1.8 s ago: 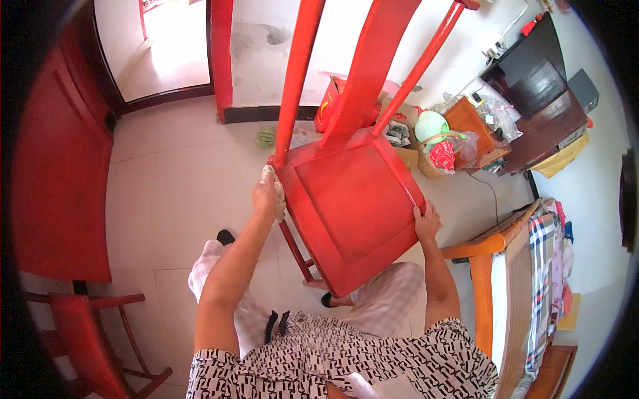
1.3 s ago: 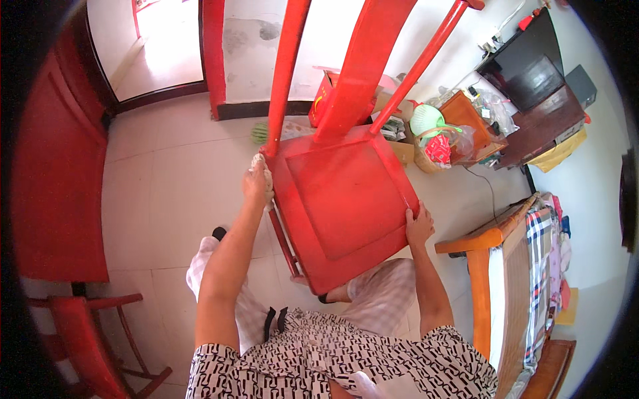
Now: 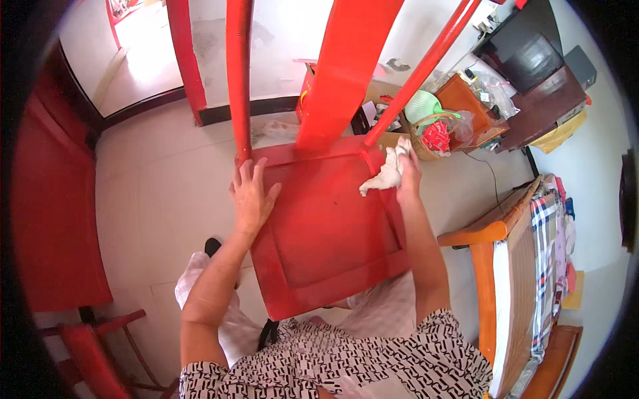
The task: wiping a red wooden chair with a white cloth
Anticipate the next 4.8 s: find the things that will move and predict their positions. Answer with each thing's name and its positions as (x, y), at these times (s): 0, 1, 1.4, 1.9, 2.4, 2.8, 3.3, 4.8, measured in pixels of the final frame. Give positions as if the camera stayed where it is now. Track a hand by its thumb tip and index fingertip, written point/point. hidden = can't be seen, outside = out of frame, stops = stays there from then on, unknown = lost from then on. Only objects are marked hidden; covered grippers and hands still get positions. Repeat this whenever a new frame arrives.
red wooden chair: (321, 185) (323, 169) (321, 165) (320, 161) stops
white cloth: (387, 172) (405, 190) (409, 205) (405, 205) (332, 268) (279, 260) (267, 204) (336, 181)
left hand: (277, 187)/(267, 160) (293, 189)/(278, 171) (267, 183)/(248, 170) (259, 211)/(253, 211) (254, 208)/(254, 208) (241, 209)/(265, 207) (235, 212)/(256, 209) (243, 207)/(260, 205)
right hand: (400, 156)/(401, 145) (407, 193)/(408, 181) (411, 216)/(416, 200) (409, 219)/(413, 203) (335, 275)/(332, 259) (264, 272)/(252, 262) (248, 201)/(239, 189) (334, 188)/(335, 170)

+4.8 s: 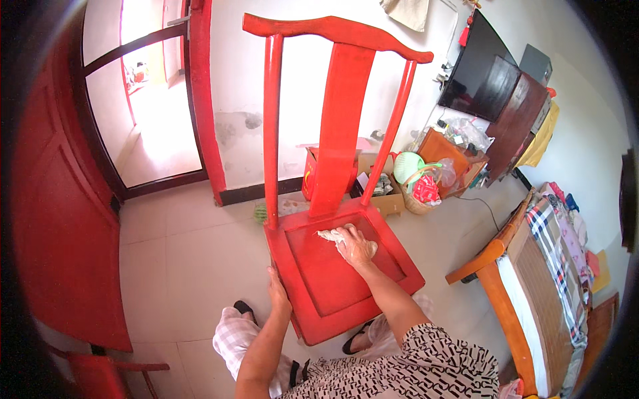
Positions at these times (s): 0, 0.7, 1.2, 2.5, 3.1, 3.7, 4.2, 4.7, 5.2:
red wooden chair: (326, 221) (328, 222) (327, 224) (328, 224) (328, 226) (330, 212) (329, 192) (329, 186) (330, 186)
white cloth: (341, 238) (337, 270) (337, 281) (328, 300) (328, 306) (326, 279) (319, 255) (317, 244) (362, 238)
left hand: (268, 267)/(281, 267) (282, 264)/(275, 268) (281, 264)/(277, 268) (281, 264)/(275, 269) (284, 265)/(281, 265) (289, 259)/(273, 254) (288, 257)/(281, 252) (289, 259)/(281, 252) (282, 254)/(277, 250)
right hand: (341, 244)/(339, 230) (333, 281)/(329, 264) (334, 294)/(328, 278) (328, 311)/(320, 298) (326, 319)/(317, 312) (316, 293)/(308, 281) (310, 268)/(302, 254) (309, 256)/(302, 242) (367, 246)/(360, 237)

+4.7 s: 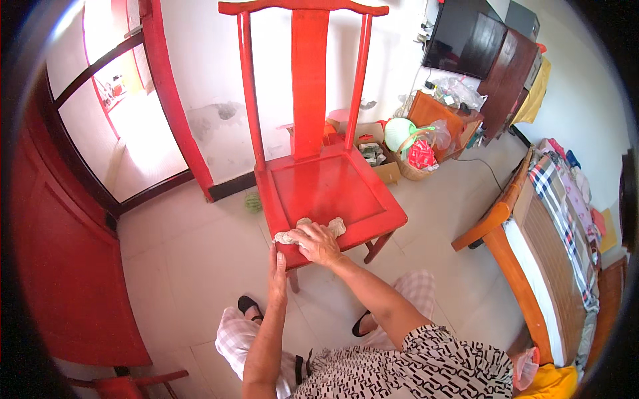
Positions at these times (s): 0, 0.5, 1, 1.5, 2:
red wooden chair: (312, 168) (314, 167) (313, 168) (317, 180) (316, 182)
white cloth: (308, 230) (356, 218) (388, 193) (384, 199) (322, 234)
left hand: (278, 252)/(273, 244) (271, 247)/(268, 241) (277, 229)/(265, 231) (272, 228)/(266, 225) (265, 228)/(263, 227)
right hand: (302, 244)/(291, 231) (363, 225)/(353, 217) (388, 198)/(394, 187) (384, 206)/(390, 196) (327, 239)/(331, 224)

